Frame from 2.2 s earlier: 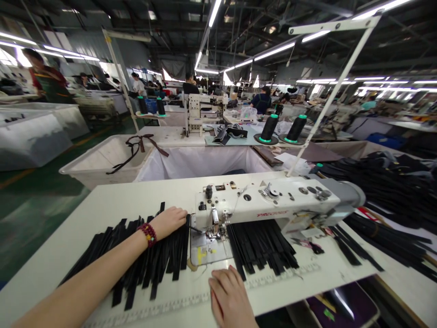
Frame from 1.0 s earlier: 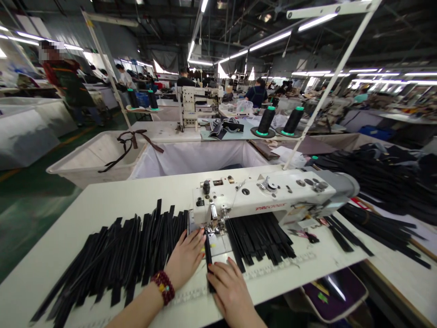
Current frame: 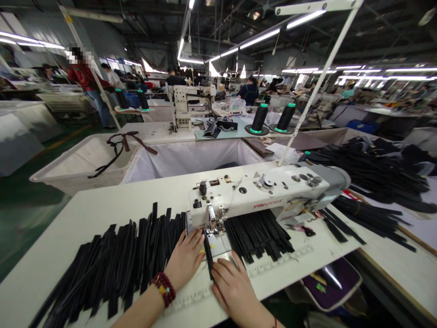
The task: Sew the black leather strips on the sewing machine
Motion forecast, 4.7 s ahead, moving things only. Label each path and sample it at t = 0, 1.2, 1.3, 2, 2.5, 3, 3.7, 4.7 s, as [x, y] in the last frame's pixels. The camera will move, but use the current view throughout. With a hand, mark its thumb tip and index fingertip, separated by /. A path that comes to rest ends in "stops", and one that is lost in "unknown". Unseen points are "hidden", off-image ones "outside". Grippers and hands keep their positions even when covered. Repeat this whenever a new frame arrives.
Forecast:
black leather strip: [209, 255] [206, 233] [203, 233] [180, 230] stops
black leather strip: hidden hidden hidden [232, 238] [225, 276] [208, 260] [209, 253] [209, 257]
left hand: [201, 251]/[206, 238] [199, 245]/[204, 237] [196, 238]/[202, 233] [186, 257]/[197, 248] [206, 274]/[219, 260] [200, 260]/[206, 247] [199, 252]/[206, 240] [202, 261]/[208, 247]
right hand: [211, 283]/[209, 274] [208, 243]/[205, 239] [213, 247]/[210, 246] [240, 254]/[239, 256] [239, 288]/[238, 297] [214, 280]/[208, 275] [215, 273]/[207, 266] [213, 291]/[210, 280]

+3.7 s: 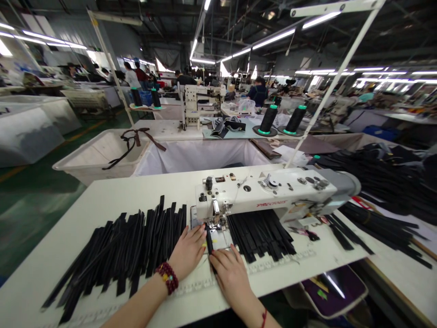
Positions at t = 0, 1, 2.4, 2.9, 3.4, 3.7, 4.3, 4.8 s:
black leather strip: [210, 247] [211, 251] [209, 232] [199, 234] [187, 238] [179, 240] [210, 253] [209, 252]
right hand: [215, 266]/[208, 258] [213, 282]/[210, 271] [211, 246]/[209, 239] [215, 270]/[210, 261] [216, 270]/[211, 260] [211, 288]/[198, 280] [221, 280]/[208, 271] [217, 279]/[206, 271]

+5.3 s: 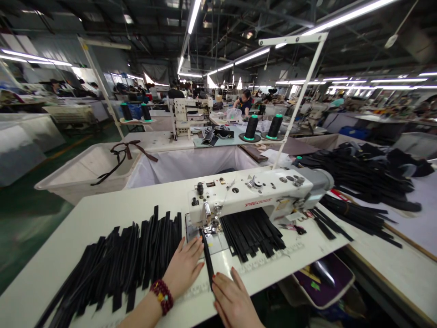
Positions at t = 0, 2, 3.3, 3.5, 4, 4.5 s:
black leather strip: [208, 261] [187, 236] hidden hidden hidden hidden
left hand: [200, 262]/[206, 247] [191, 264]/[196, 246] [114, 244]/[125, 243] [108, 250]/[116, 242] [112, 261]/[106, 241] [111, 287]/[108, 245]
right hand: [217, 297]/[210, 288] [210, 280]/[203, 273] [119, 244]/[121, 241] [115, 250]/[120, 235] [121, 262]/[135, 229] [119, 282]/[136, 238]

